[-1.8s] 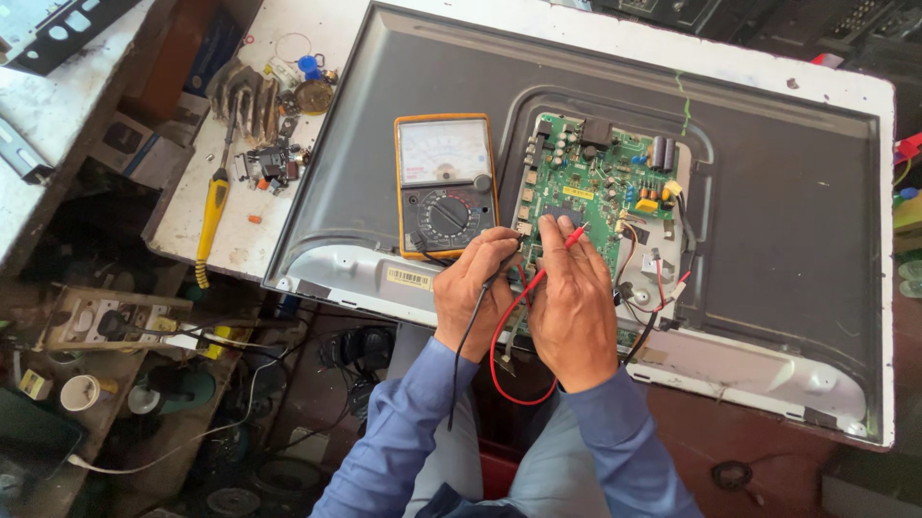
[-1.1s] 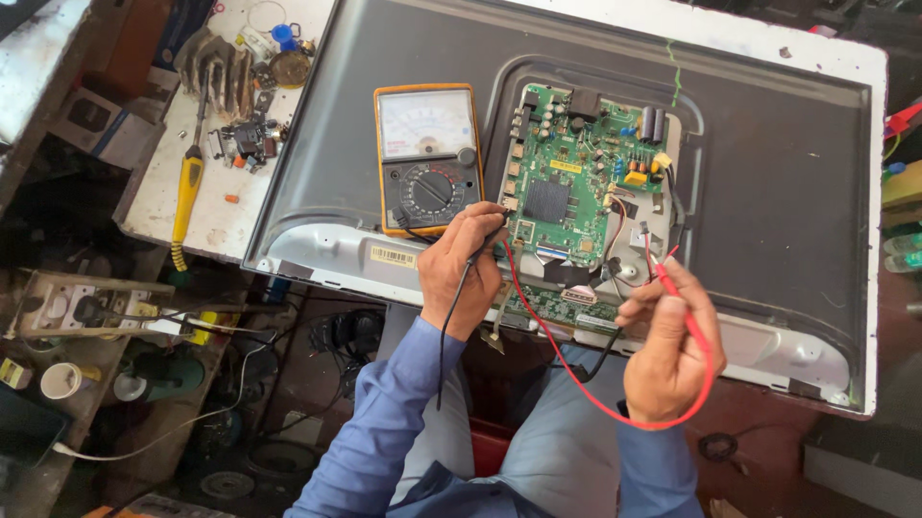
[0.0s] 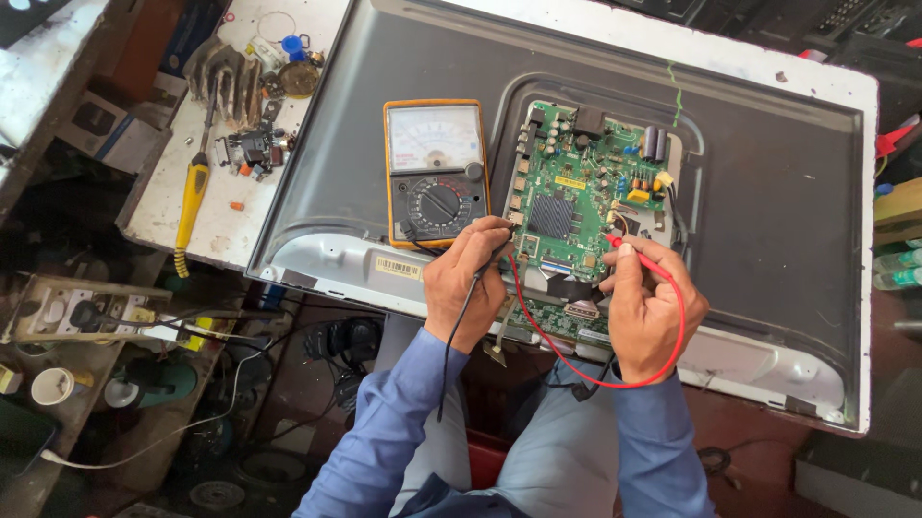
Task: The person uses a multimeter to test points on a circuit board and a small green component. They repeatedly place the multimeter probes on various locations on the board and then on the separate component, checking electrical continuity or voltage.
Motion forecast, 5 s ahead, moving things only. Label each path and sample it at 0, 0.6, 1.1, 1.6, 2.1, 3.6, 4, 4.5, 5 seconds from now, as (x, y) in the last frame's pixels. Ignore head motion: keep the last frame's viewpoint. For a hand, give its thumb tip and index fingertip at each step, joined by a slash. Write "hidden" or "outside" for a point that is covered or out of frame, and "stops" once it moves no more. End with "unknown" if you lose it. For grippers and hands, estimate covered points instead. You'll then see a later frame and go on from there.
red multimeter probe with lead: (638, 258) (634, 247) (628, 240) (638, 242) (635, 244) (615, 270) (614, 265) (620, 265) (622, 266)
right hand: (627, 246)/(626, 241) (627, 238)/(626, 237) (624, 235)/(623, 235) (626, 233)/(624, 234) (626, 234)/(625, 235) (610, 262)/(610, 262) stops

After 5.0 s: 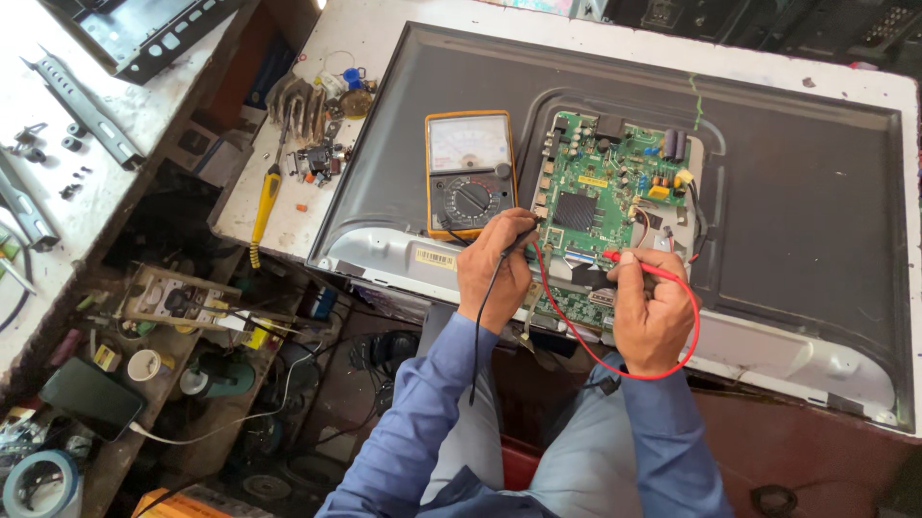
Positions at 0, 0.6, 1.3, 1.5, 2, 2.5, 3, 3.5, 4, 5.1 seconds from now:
red multimeter probe with lead: (638, 265) (660, 313) (647, 344) (618, 368) (620, 364) (598, 365) (585, 351) (588, 351) (588, 351) (598, 346)
right hand: (628, 257)/(628, 258) (655, 309)/(652, 295) (636, 335)/(643, 327) (613, 358)/(618, 342) (610, 348)/(618, 346) (583, 347)/(596, 342) (572, 333)/(585, 337) (577, 332)/(589, 336) (577, 332)/(588, 333) (585, 328)/(593, 323)

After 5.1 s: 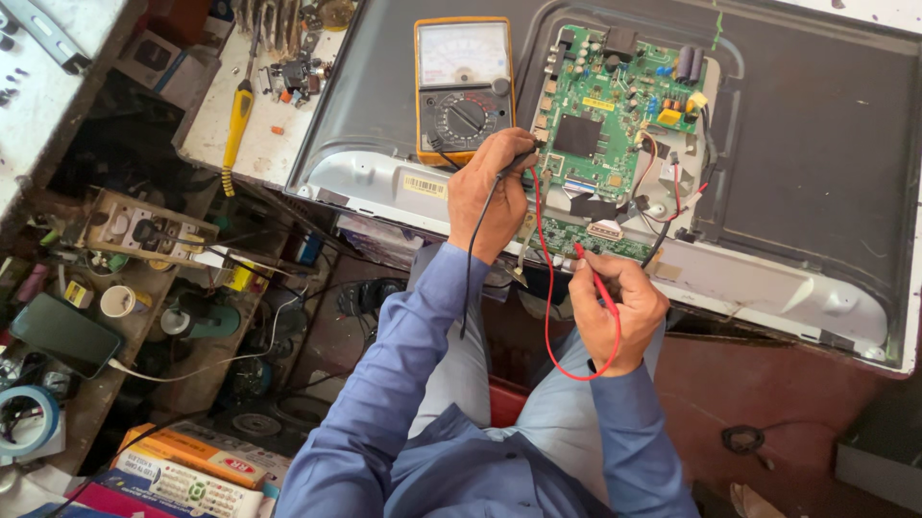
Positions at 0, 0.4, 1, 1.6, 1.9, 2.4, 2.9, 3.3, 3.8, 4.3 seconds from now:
red multimeter probe with lead: (595, 279) (610, 270) (603, 274) (594, 272) (601, 278) (593, 291) (633, 293) (688, 287) (686, 273) (668, 261)
black multimeter probe with lead: (517, 160) (518, 160) (514, 164) (502, 167) (506, 170) (512, 176) stops
left hand: (519, 161)/(525, 146) (519, 160)/(525, 146) (509, 166)/(520, 145) (500, 164)/(512, 140) (503, 172)/(518, 144) (514, 173)/(523, 158) (514, 174)/(520, 162) (516, 172)/(522, 160) (512, 177)/(522, 161) (512, 179)/(521, 162)
right hand: (582, 261)/(591, 256) (593, 252)/(590, 254) (586, 258)/(589, 255) (577, 260)/(584, 258) (584, 263)/(592, 260) (578, 273)/(585, 269) (623, 277)/(636, 265) (674, 276)/(685, 264) (680, 264)/(679, 247) (674, 253)/(664, 238)

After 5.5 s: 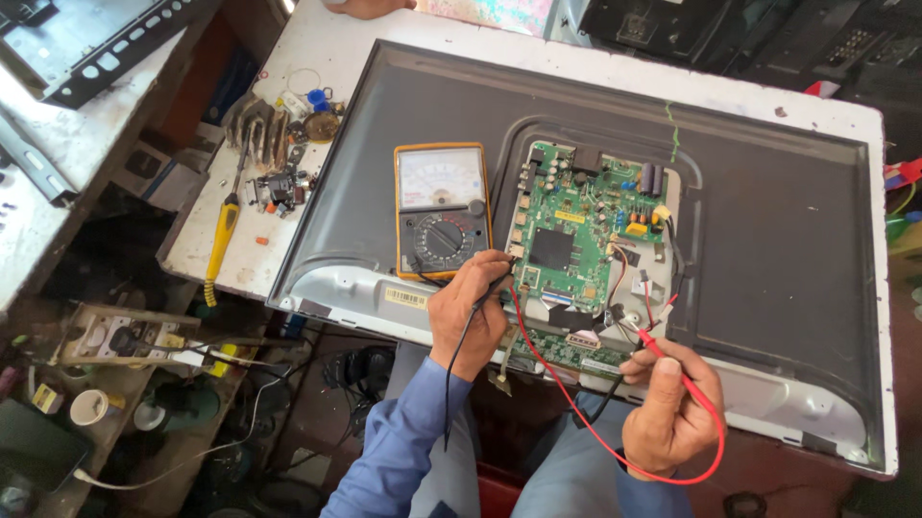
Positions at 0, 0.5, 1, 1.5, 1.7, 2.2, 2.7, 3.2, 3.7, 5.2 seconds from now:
red multimeter probe with lead: (673, 370) (671, 371) (672, 370) (662, 369) (655, 365) (650, 353) (646, 358) (669, 366) (632, 399) (614, 396)
right hand: (671, 363)/(669, 346) (668, 368)/(667, 351) (667, 367)/(674, 346) (663, 366)/(660, 349) (657, 364)/(655, 347) (652, 352)/(652, 339) (650, 357)/(648, 344) (678, 370)/(670, 353) (630, 393)/(631, 372) (601, 373)/(614, 378)

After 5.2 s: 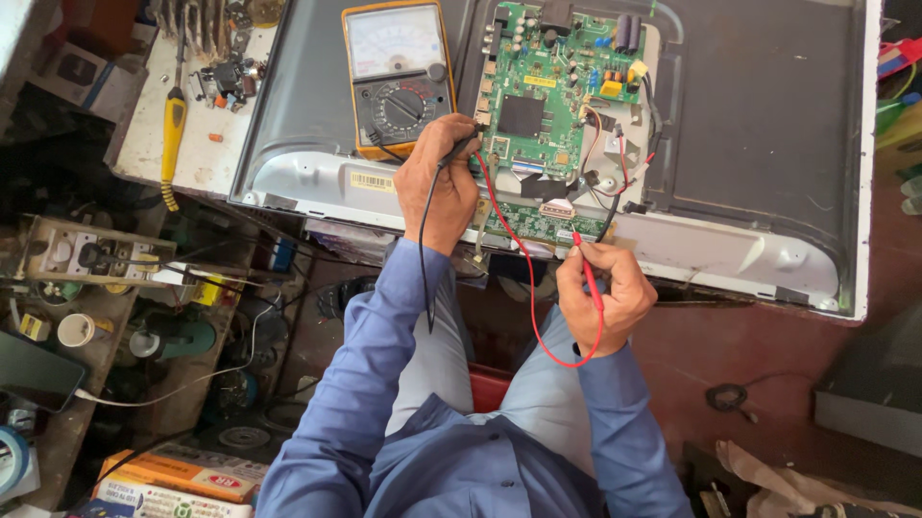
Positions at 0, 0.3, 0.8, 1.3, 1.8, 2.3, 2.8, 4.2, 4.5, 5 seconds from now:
red multimeter probe with lead: (588, 268) (586, 267) (587, 266) (600, 302) (527, 361) hidden hidden hidden hidden hidden
left hand: (466, 143)/(466, 133) (463, 143)/(464, 132) (465, 144)/(464, 133) (467, 148)/(464, 135) (473, 354)/(485, 332) (467, 353)/(485, 334) (481, 348)/(499, 326) (518, 290)/(537, 240) (519, 295)/(538, 243) (532, 327)/(592, 293)
right hand: (574, 247)/(587, 249) (574, 247)/(587, 249) (576, 247)/(589, 247) (585, 283)/(599, 272) (523, 366)/(531, 336) (576, 252)/(556, 230) (594, 204)/(529, 202) (592, 210)/(546, 201) (604, 215)/(541, 199) (505, 367)/(505, 312)

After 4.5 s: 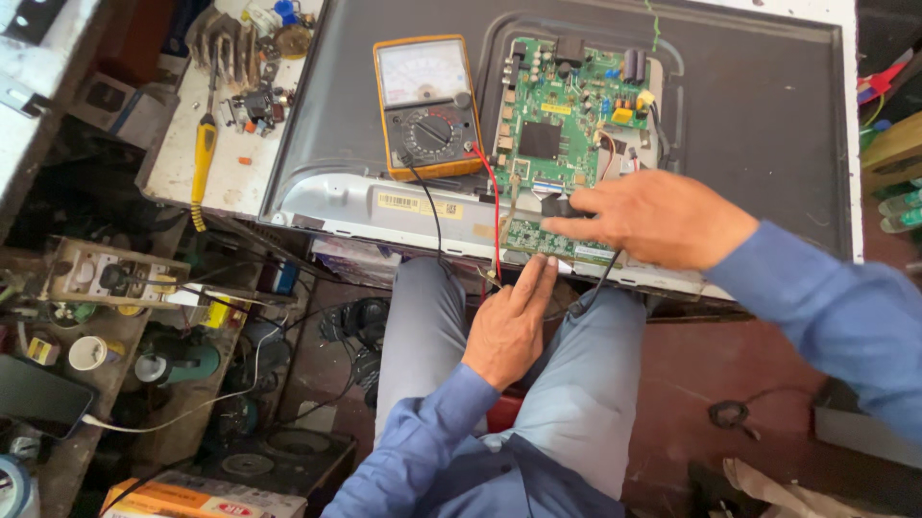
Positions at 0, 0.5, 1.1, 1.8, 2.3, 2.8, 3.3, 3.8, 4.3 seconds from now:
left hand: (534, 311)/(551, 260) (555, 340)/(608, 306) (559, 302)/(559, 272) (530, 230)/(535, 182) (531, 231)/(538, 181) (533, 233)/(544, 183) (439, 301)/(409, 283) (482, 322)/(487, 330) (413, 322)/(424, 353)
right hand: (615, 232)/(554, 218) (531, 379)/(528, 325) (624, 324)/(622, 310) (625, 303)/(625, 292) (622, 307)/(621, 296) (617, 301)/(616, 286) (566, 331)/(562, 314) (520, 358)/(519, 328) (536, 364)/(539, 359)

